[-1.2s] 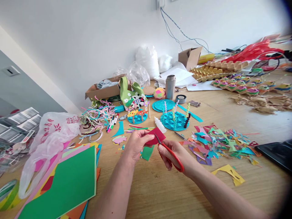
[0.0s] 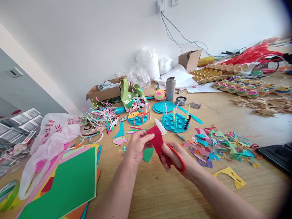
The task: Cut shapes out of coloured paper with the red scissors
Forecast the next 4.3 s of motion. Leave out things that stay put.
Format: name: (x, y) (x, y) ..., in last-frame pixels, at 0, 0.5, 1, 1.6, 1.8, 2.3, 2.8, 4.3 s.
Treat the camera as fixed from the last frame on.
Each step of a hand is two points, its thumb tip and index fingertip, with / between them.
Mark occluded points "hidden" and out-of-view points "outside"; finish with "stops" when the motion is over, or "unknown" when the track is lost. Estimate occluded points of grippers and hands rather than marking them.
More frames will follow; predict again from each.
right hand: (159, 142)/(161, 156) (161, 142)/(163, 157) (160, 145)/(162, 156) (162, 143)/(162, 159) (162, 143)/(161, 157) (160, 155)/(162, 161) stops

